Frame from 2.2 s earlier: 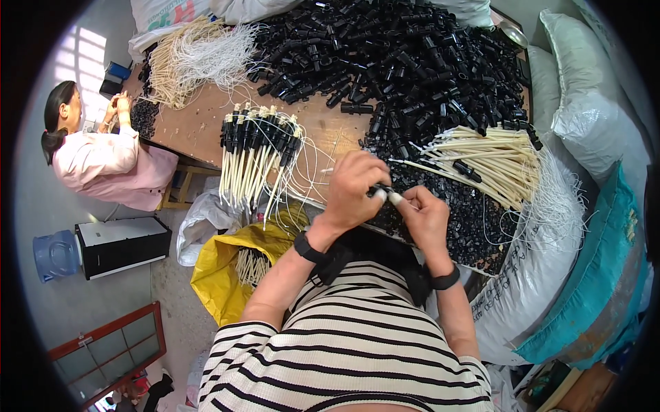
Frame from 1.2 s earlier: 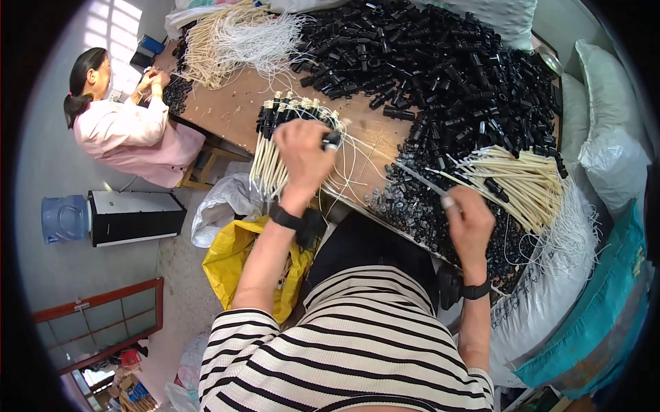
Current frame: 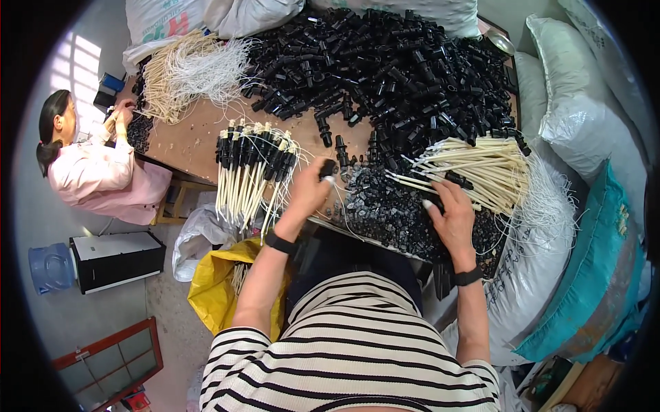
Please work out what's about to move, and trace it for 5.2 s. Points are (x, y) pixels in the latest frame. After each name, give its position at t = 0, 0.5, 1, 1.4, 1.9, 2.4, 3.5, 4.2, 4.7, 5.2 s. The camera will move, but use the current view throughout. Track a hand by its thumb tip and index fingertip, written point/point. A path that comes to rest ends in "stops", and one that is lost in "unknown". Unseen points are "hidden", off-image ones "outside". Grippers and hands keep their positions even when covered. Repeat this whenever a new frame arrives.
cream plastic rod with string: (425, 187) (397, 192) (399, 211) (345, 191) (348, 204) (344, 220) (364, 212) (362, 216) (358, 217) (348, 208)
black plastic sleeve: (327, 169) (351, 185) (362, 203) (352, 185) (361, 197) (369, 217) hidden hidden hidden (373, 212)
left hand: (330, 180)/(333, 165) (350, 194)/(362, 179) (369, 206)/(385, 205) (359, 196)/(360, 190) (353, 208)/(366, 190) (364, 221)/(380, 198) (375, 200)/(377, 191) (371, 204)/(373, 199) (370, 205)/(369, 201) (369, 218)/(381, 200)
right hand: (432, 202)/(436, 185) (425, 213)/(420, 200) (418, 213)/(421, 196) (395, 222)/(393, 210) (390, 208)/(388, 203) (382, 219)/(380, 208) (389, 204)/(388, 204) (384, 214)/(383, 208) (388, 222)/(384, 213) (394, 216)/(386, 203)

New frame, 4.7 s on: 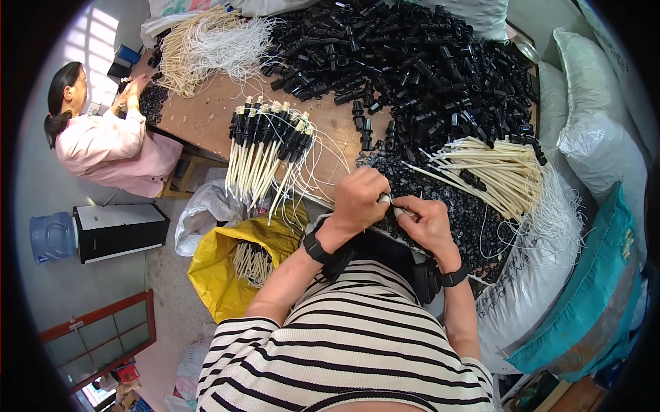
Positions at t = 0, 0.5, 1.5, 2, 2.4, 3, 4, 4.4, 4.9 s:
cream plastic rod with string: (369, 205) (360, 195) (293, 158) hidden hidden hidden hidden hidden hidden
cream plastic rod with string: (442, 180) (442, 180) (442, 180) (442, 180) (407, 192) (344, 178) (351, 207) (354, 211) (369, 210)
black plastic sleeve: hidden hidden hidden (368, 147) (367, 165) (355, 168) (381, 210) (387, 210) (395, 209)
left hand: (383, 194)/(382, 190) (380, 207)/(394, 190) (329, 143)/(334, 122) (366, 156)/(370, 142) (360, 171)/(374, 163) (362, 178)/(361, 172) (373, 208)/(391, 193) (374, 206)/(379, 205) (359, 168)/(369, 156)
right hand: (399, 213)/(396, 204) (406, 208)/(399, 194) (409, 203)/(412, 191) (454, 196)/(455, 187) (426, 213)/(420, 201) (433, 215)/(432, 211) (392, 213)/(390, 202) (389, 211)/(386, 201) (407, 200)/(406, 200)

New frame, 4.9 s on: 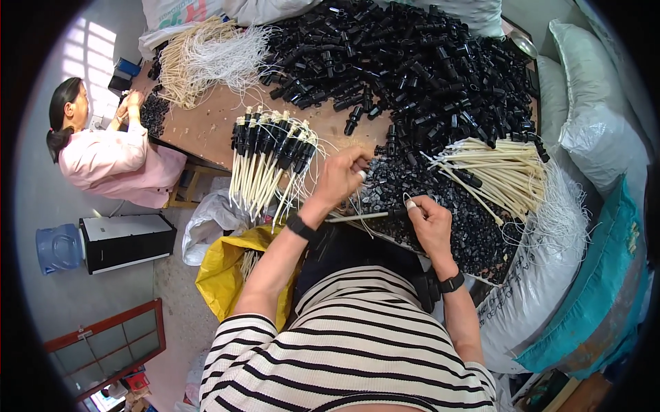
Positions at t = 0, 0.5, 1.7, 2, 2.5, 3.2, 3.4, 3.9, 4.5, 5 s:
cream plastic rod with string: (371, 215) (370, 206) (368, 204) (376, 198) (351, 195) hidden hidden hidden hidden hidden
black plastic sleeve: (398, 213) hidden (392, 206) (403, 205) (392, 198) hidden hidden hidden hidden hidden
cream plastic rod with string: hidden hidden hidden hidden hidden (464, 183) (459, 191) (409, 190) (401, 202) (371, 182)
black plastic sleeve: hidden hidden hidden hidden hidden hidden (360, 127) (362, 160) (371, 185) (374, 180)
left hand: (361, 173)/(370, 161) (390, 197)/(398, 182) (388, 215)/(405, 190) (394, 211)/(403, 196) (379, 200)/(388, 188) (362, 133)/(368, 117) (358, 136)/(359, 128) (362, 166)/(367, 149) (368, 184)/(380, 175) (379, 189)/(380, 184)
right hand: (410, 203)/(408, 203) (400, 200)/(398, 202) (412, 214)/(405, 204) (425, 214)/(421, 199) (415, 210)/(410, 195) (479, 201)/(482, 196) (478, 207)/(481, 203) (436, 209)/(435, 202) (426, 221)/(425, 214) (410, 222)/(414, 210)

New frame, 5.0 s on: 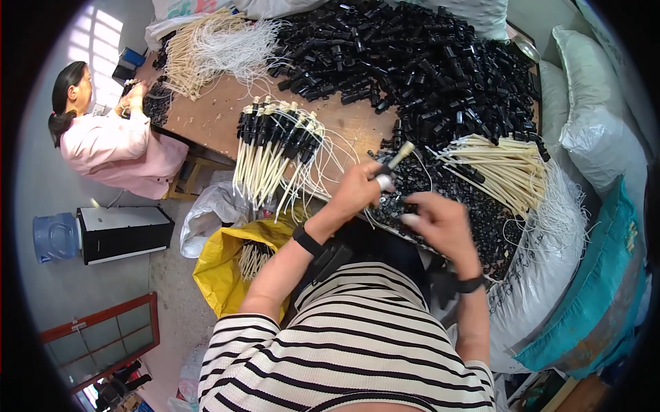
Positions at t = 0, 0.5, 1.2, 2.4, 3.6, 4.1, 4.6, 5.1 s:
cream plastic rod with string: (377, 175) (379, 184) (367, 199) (381, 211) (386, 199) (387, 203) (391, 201) (386, 188)
black plastic sleeve: (381, 173) (385, 182) (393, 202) hidden hidden hidden hidden hidden
left hand: (385, 182)/(386, 177) (391, 195)/(394, 186) (382, 205)/(401, 190) (379, 191)/(392, 182) (398, 191)/(403, 186) (397, 186)/(399, 182) (403, 188)/(405, 186) (397, 180)/(400, 178)
right hand: (416, 215)/(420, 203) (403, 210)/(406, 202) (406, 202)/(404, 193) (400, 205)/(397, 198) (410, 197)/(411, 195) (411, 207)/(411, 195) (416, 210)/(414, 198) (419, 198)/(427, 184)

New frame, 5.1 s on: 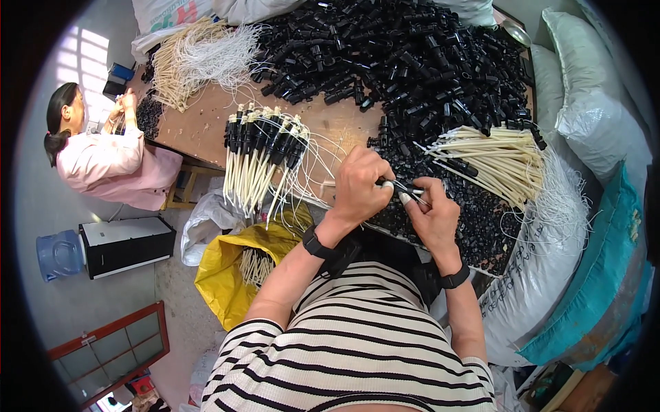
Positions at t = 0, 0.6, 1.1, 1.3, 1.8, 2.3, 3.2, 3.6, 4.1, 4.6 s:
cream plastic rod with string: (373, 188) (368, 171) (365, 197) (361, 199) (350, 198) (281, 173) hidden hidden hidden hidden
black plastic sleeve: hidden (394, 185) (389, 192) (382, 195) (384, 193) (302, 155) hidden hidden hidden hidden
cream plastic rod with string: hidden hidden hidden hidden hidden hidden (450, 178) (435, 176) (414, 197) (359, 171)
black plastic sleeve: hidden hidden hidden hidden hidden hidden (379, 132) (378, 131) (383, 180) (368, 165)
left hand: (384, 180)/(386, 178) (392, 185)/(401, 170) (381, 197)/(389, 183) (375, 200)/(377, 184) (369, 193)/(379, 181) (304, 158)/(304, 148) (376, 140)/(381, 120) (375, 137)/(380, 121) (381, 176)/(393, 176) (368, 173)/(372, 168)
right hand: (408, 196)/(416, 181) (410, 194)/(406, 190) (411, 205)/(395, 187) (406, 205)/(390, 188) (390, 195)/(393, 184) (400, 169)/(402, 145) (459, 195)/(462, 189) (444, 195)/(444, 185) (430, 207)/(433, 189) (419, 211)/(423, 206)

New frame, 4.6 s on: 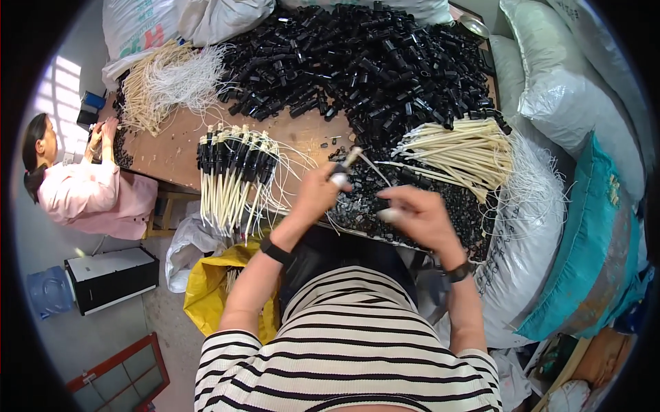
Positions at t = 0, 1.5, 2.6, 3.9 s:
cream plastic rod with string: (330, 179) (331, 214) (345, 198) (283, 184)
black plastic sleeve: (338, 172) hidden hidden (305, 169)
left hand: (339, 179)/(343, 175) (344, 199)/(349, 197) (360, 192)/(364, 179) (300, 170)/(301, 162)
right hand: (393, 209)/(396, 204) (365, 210)/(359, 205) (372, 196)/(369, 190) (388, 178)/(392, 156)

